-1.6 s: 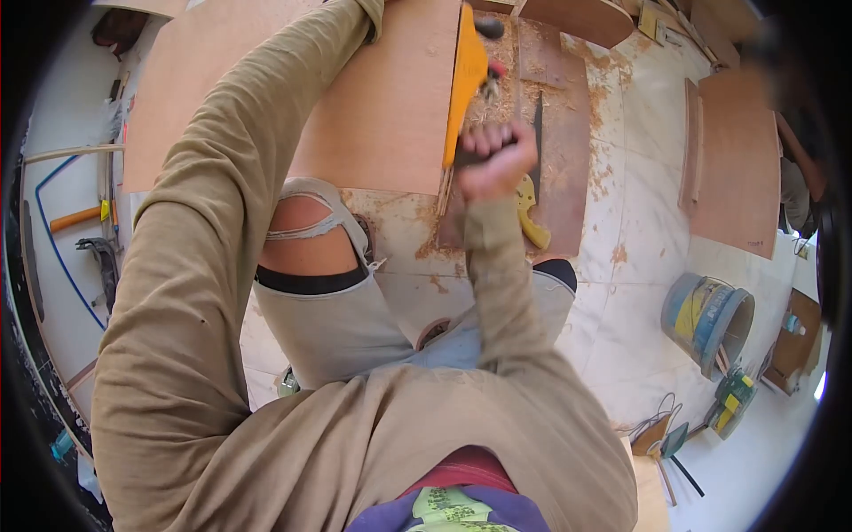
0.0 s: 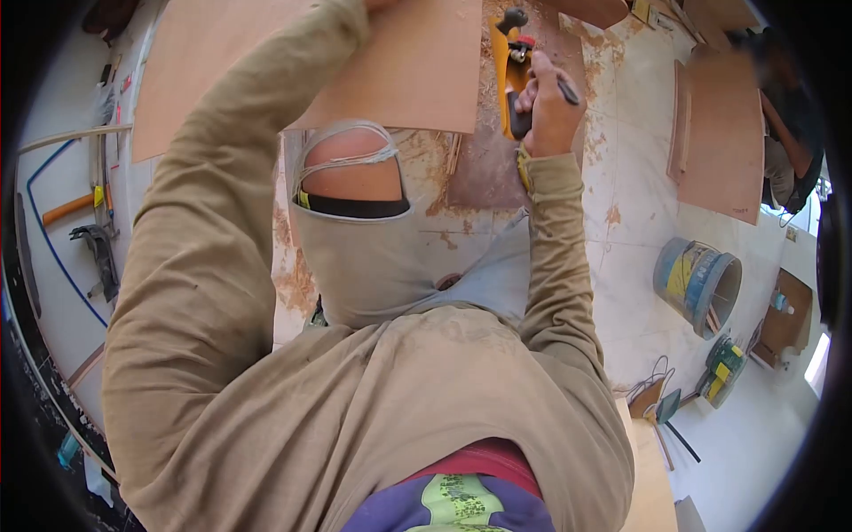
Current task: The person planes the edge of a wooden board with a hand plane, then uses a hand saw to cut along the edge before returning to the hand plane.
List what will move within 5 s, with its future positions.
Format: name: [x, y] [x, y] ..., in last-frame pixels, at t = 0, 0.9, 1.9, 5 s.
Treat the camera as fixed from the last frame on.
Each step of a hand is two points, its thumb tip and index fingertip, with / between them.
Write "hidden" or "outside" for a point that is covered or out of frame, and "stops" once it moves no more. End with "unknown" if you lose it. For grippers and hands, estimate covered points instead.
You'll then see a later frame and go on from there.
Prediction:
yellow hand plane: [515, 73] [600, 184] [576, 184] hidden
light plywood board: [313, 56] outside [349, 48] hidden
right hand: [533, 74]/[531, 90] [626, 201]/[611, 218] [619, 219]/[604, 236] unknown

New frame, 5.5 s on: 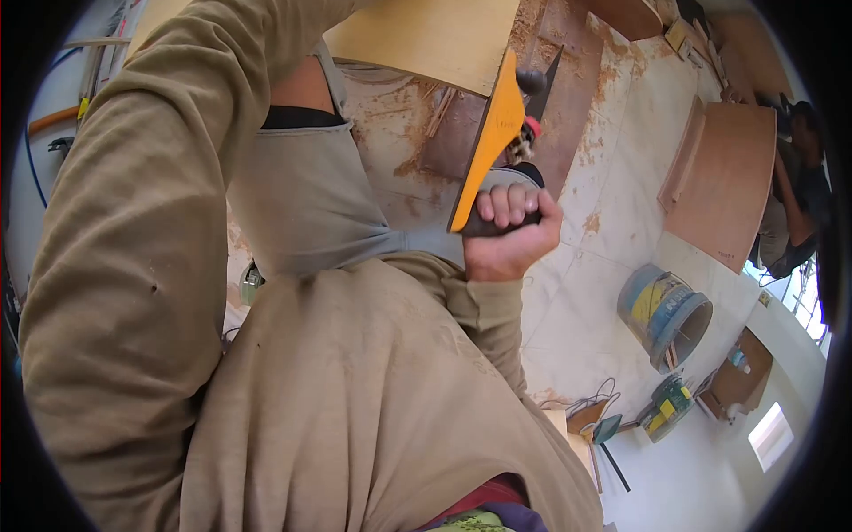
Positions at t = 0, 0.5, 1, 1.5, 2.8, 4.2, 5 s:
yellow hand plane: hidden [530, 34] [534, 34] [525, 57] [508, 130] outside outside
light plywood board: hidden [367, 7] outside outside outside outside outside

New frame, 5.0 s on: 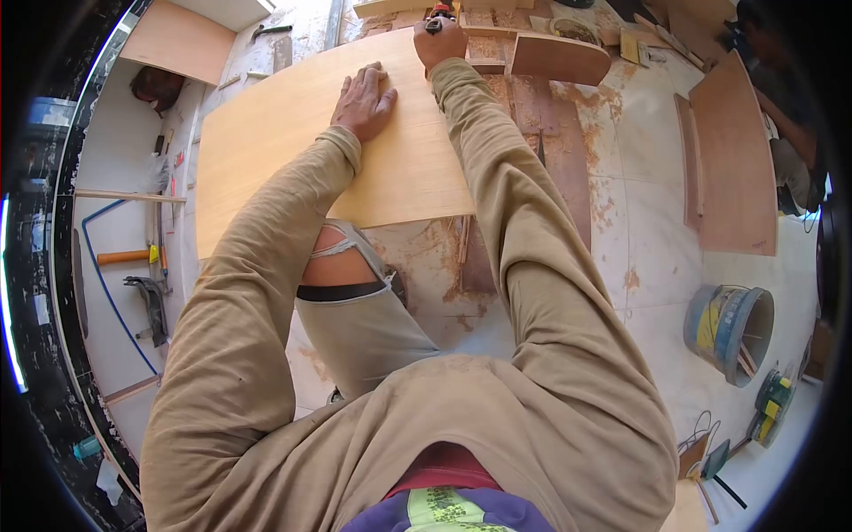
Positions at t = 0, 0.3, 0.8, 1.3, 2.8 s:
yellow hand plane: [439, 19] [457, 138] [443, 50] [499, 38] [439, 37]
right hand: [421, 31]/[427, 41] [431, 162]/[441, 172] [421, 69]/[428, 76] [494, 25]/[495, 38] [424, 62]/[431, 73]

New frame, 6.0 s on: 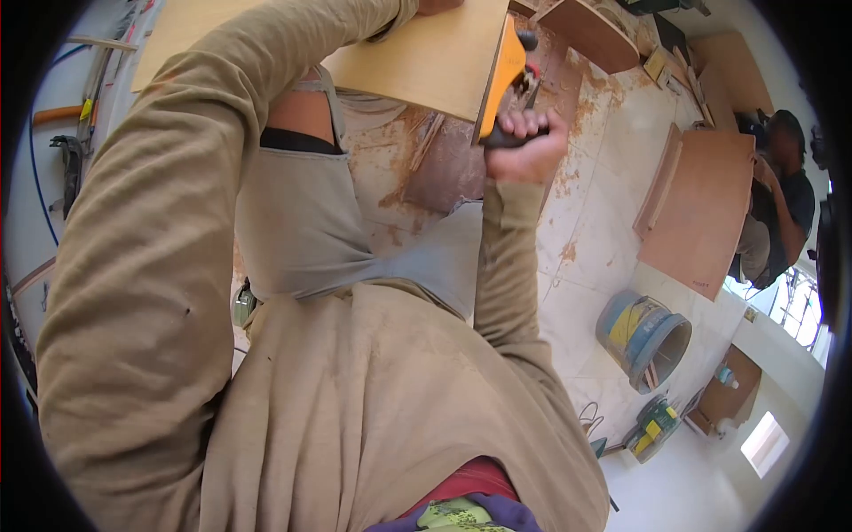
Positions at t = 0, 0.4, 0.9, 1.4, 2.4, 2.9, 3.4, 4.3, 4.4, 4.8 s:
yellow hand plane: [510, 77] [521, 25] outside outside [531, 64] [522, 75] [514, 86] [594, 175] [592, 211] [534, 281]
light plywood board: [353, 40] [338, 16] outside outside [364, 10] [360, 20] [356, 29] [338, 6] [353, 6] outside
right hand: [553, 111]/[546, 127] [555, 55]/[551, 66] [565, 24]/[560, 38] [565, 15]/[560, 28] [547, 94]/[540, 109] unknown

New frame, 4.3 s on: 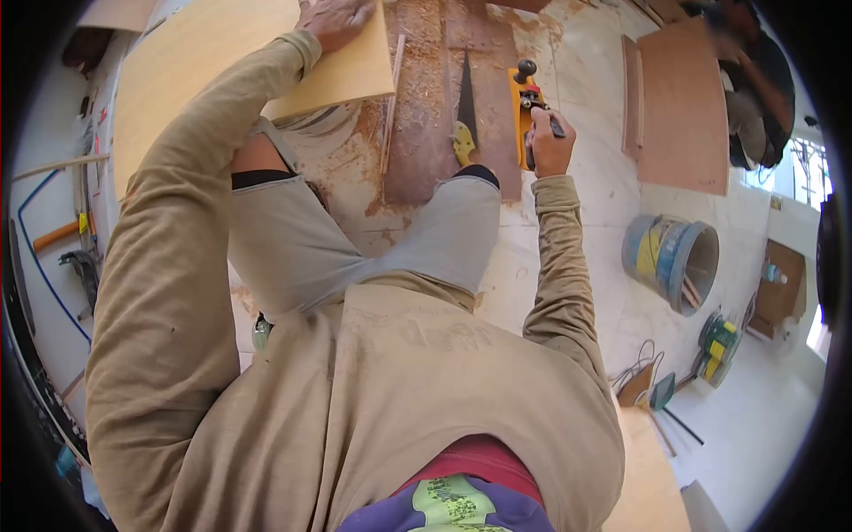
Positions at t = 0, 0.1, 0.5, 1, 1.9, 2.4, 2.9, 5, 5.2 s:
yellow hand plane: [527, 109] [548, 145] [532, 236] [516, 238] [533, 258] [533, 258] [517, 243] hidden [405, 110]
light plywood board: [246, 66] [255, 62] [226, 70] [240, 54] [218, 17] [252, 52] [246, 56] hidden [259, 67]
left hand: [369, 14]/outside [397, 45]/[398, 32] [413, 95]/[409, 92] [142, 172]/[160, 161] [96, 113]/[106, 108] [145, 148]/[155, 144] [162, 161]/[165, 182] unknown
right hand: [535, 110]/[534, 122] [542, 156]/[541, 166] [506, 240]/[513, 246] [479, 263]/[486, 253] [433, 69]/[428, 51] [388, 67]/[382, 83] [480, 266]/[491, 257] unknown

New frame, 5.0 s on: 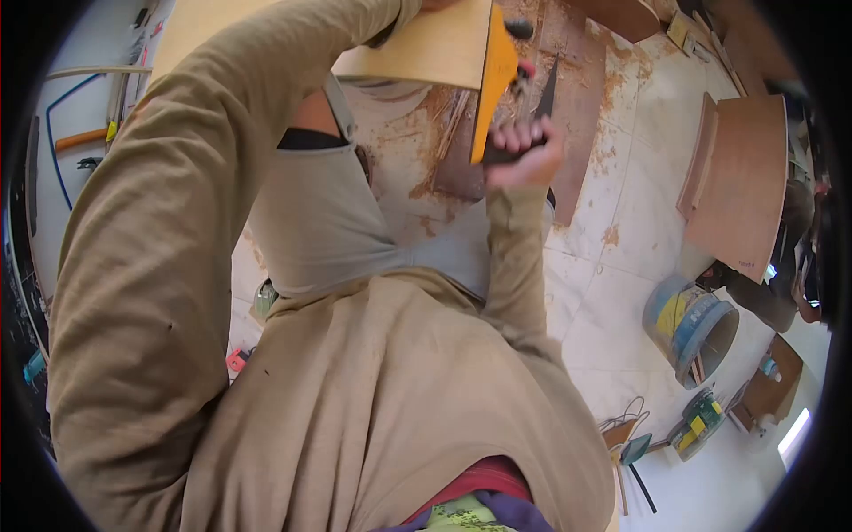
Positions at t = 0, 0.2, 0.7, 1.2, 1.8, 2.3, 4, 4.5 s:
yellow hand plane: hidden [507, 103] [516, 108] [542, 68] [553, 27] outside [557, 314] [548, 312]
light plywood board: hidden [339, 7] outside outside outside outside outside outside

